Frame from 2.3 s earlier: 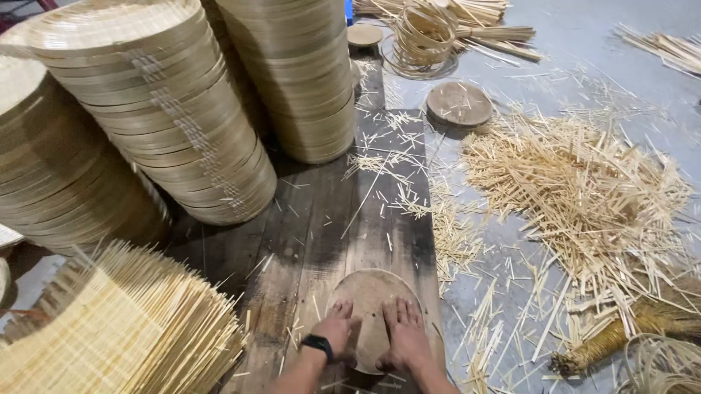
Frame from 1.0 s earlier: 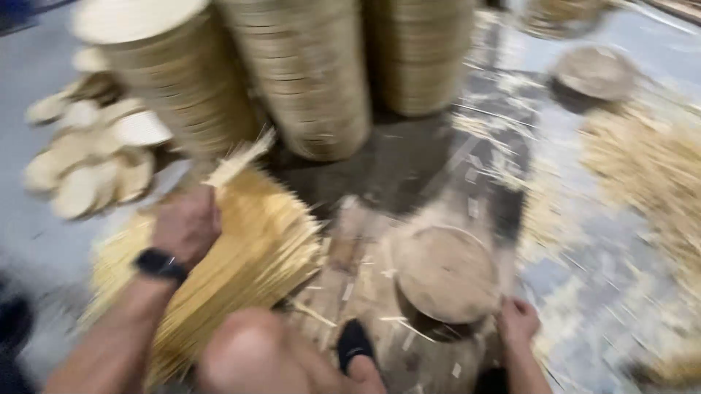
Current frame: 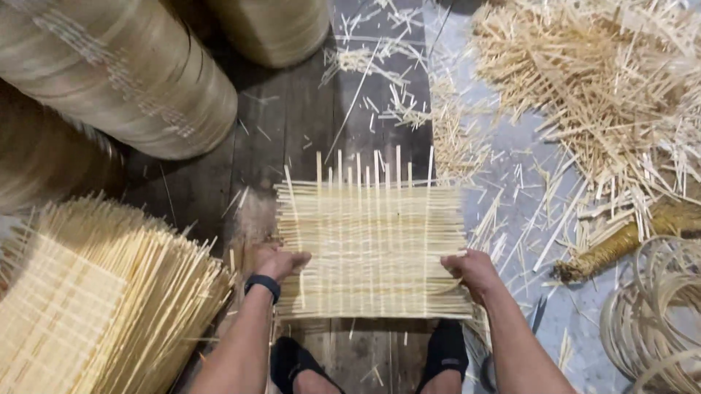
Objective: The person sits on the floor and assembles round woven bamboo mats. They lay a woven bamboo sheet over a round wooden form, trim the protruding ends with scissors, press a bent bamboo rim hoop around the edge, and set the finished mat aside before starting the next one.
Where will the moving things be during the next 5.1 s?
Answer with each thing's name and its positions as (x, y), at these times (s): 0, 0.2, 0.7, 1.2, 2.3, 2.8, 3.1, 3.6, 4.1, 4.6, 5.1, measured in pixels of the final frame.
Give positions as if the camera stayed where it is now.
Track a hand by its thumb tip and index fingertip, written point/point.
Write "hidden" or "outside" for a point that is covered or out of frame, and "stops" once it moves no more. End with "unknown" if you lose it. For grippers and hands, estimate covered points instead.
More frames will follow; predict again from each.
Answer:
woven bamboo sheet: (370, 246) (362, 249) (360, 248) (355, 250) (356, 244) (358, 244) (358, 251) stops
left hand: (308, 254)/(282, 247) (302, 259)/(254, 248) (349, 287)/(364, 254) (346, 281)/(312, 250) (354, 290)/(366, 259) (352, 289)/(367, 259) (358, 281)/(367, 271) (418, 326)/(428, 303) (349, 298)/(375, 279) (350, 304)/(373, 276) (522, 284)/(539, 238)
right hand: (444, 261)/(446, 261) (444, 261)/(457, 251) (393, 270)/(421, 246) (391, 270)/(414, 248) (390, 266)/(418, 242) (359, 236)/(359, 199) (347, 226)/(354, 198) outside/(315, 336) outside (699, 337)/(696, 332) outside

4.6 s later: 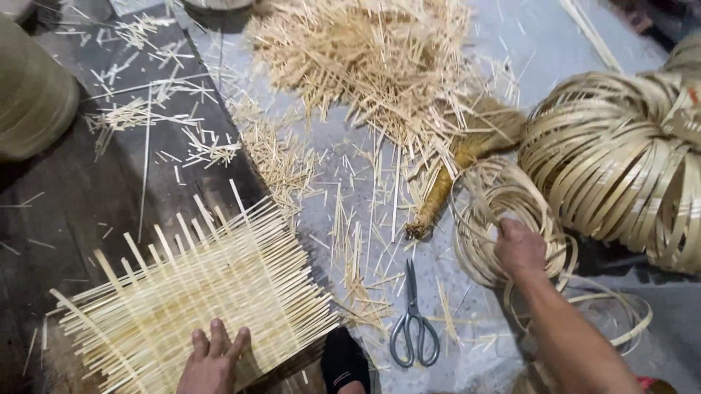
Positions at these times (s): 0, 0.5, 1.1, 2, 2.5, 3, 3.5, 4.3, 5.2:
woven bamboo sheet: (197, 306) (197, 306) (197, 306) (197, 306) (197, 306) (197, 306) (197, 306) (203, 298) (217, 312)
bamboo rim hoop: (498, 213) (474, 176) (217, 355) (214, 315) (220, 312) (222, 314) (229, 315) (218, 298) (224, 313)
left hand: (230, 366)/(244, 322) (305, 301)/(285, 258) (80, 349)/(109, 354) (133, 347)/(135, 336) (154, 351)/(147, 345) (151, 343)/(152, 341) (159, 340)/(154, 336) (177, 258)/(181, 255) (192, 256)/(195, 264)
right hand: (500, 227)/(498, 223) (478, 245)/(463, 229) (254, 223)/(273, 252) (261, 274)/(271, 274) (269, 272)/(275, 265) (268, 273)/(277, 268) (275, 275)/(280, 273) (220, 378)/(191, 337) (204, 248)/(212, 248)

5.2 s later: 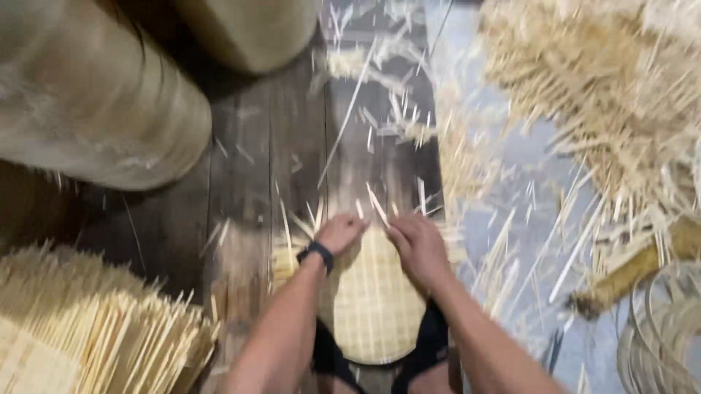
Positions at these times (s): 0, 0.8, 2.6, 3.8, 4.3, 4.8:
woven bamboo sheet: (376, 290) (372, 289) (390, 236) (401, 232) (411, 235) (408, 243)
bamboo rim hoop: (378, 293) (372, 290) (398, 308) (403, 297) (402, 295) (408, 301)
metal scissors: (553, 350) (553, 350) (515, 354) (471, 273) (478, 271) (482, 283)
left hand: (367, 220)/(360, 225) (338, 221)/(330, 237) (399, 327)/(414, 280) (425, 325)/(429, 286) (436, 304)/(386, 259) (425, 321)/(405, 256)
right hand: (395, 226)/(397, 227) (410, 226)/(412, 245) (498, 368)/(517, 364) (489, 285)/(495, 274) (489, 283)/(504, 272) (491, 284)/(503, 263)

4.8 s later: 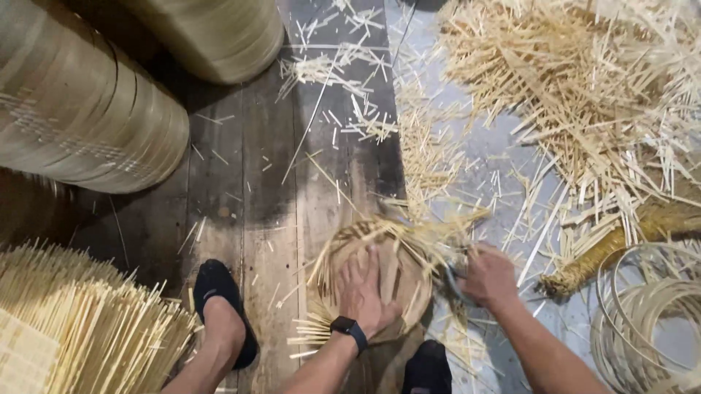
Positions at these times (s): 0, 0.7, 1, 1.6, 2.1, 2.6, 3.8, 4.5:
woven bamboo sheet: (372, 231) (359, 232) (362, 235) (359, 227) (357, 226) (366, 221) hidden hidden
metal scissors: (451, 268) (454, 252) (453, 251) (440, 254) (433, 258) (438, 250) (423, 252) (470, 238)
left hand: (393, 304)/(370, 242) (384, 307)/(375, 249) (381, 300)/(381, 248) (408, 295)/(378, 252) (396, 308)/(385, 266) (396, 303)/(381, 259) (371, 321)/(377, 250) (376, 297)/(374, 252)
right hand: (461, 268)/(469, 248) (468, 276)/(473, 256) (461, 274)/(481, 250) (458, 270)/(470, 257) (441, 265)/(456, 253) (444, 263)/(449, 256) (436, 270)/(443, 248) (469, 262)/(488, 259)

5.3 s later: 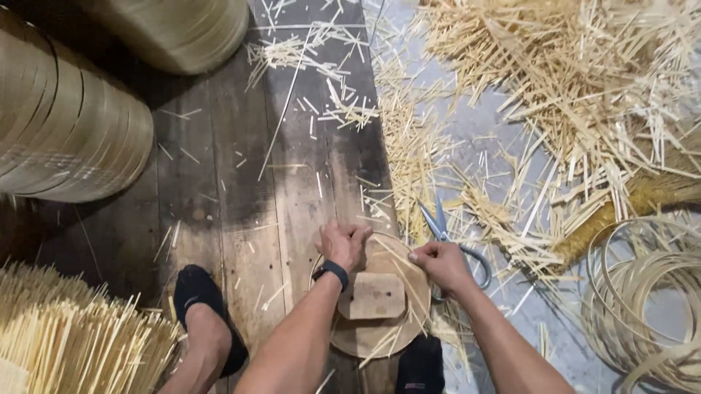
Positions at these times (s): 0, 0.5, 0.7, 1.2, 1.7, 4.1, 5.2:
round wooden form: (371, 295) (373, 299) (374, 292) (368, 269) (374, 290) (395, 280) (332, 312)
woven bamboo sheet: hidden hidden hidden hidden (351, 261) (224, 118) (224, 118)
bamboo rim hoop: (371, 295) (374, 296) (373, 288) (368, 262) (369, 268) (224, 118) (224, 118)
woven bamboo sheet: (13, 374) (13, 374) (13, 374) (13, 374) (13, 374) (13, 374) outside
left hand: (370, 228)/(360, 231) (320, 285)/(319, 286) (318, 285)/(311, 284) (341, 315)/(345, 308) (333, 307)/(324, 290) (234, 214)/(223, 190) outside
right hand: (413, 255)/(417, 256) (425, 298)/(424, 300) (424, 297)/(425, 301) (412, 306)/(414, 312) (365, 326)/(401, 270) (430, 290)/(410, 275) (383, 340)/(377, 343)

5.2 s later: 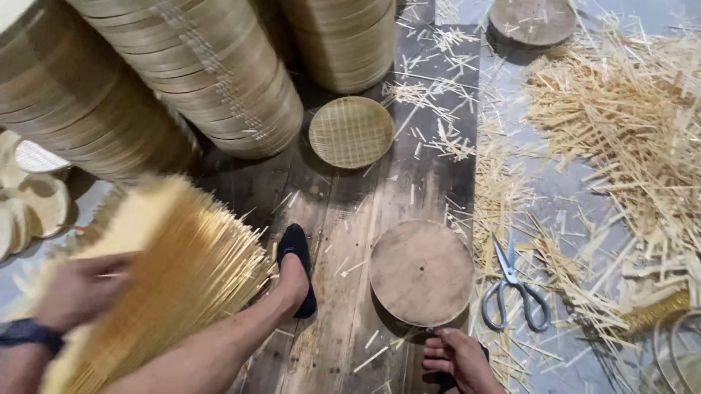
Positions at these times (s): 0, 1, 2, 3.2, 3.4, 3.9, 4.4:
woven bamboo sheet: (126, 279) (124, 221) (442, 264) (427, 256) stops
bamboo rim hoop: hidden hidden hidden outside outside (593, 275) (512, 374)
left hand: (211, 276)/(190, 254) (156, 237)/(150, 234) (420, 280)/(401, 247) (417, 304)/(446, 282) (420, 296)/(452, 279) (573, 241)/(590, 240) (481, 219)/(475, 289)
right hand: (446, 330)/(437, 335) (470, 329)/(459, 330) (498, 292)/(520, 277) (688, 392)/(700, 390) outside (614, 296)/(633, 276) (477, 295)/(492, 285)

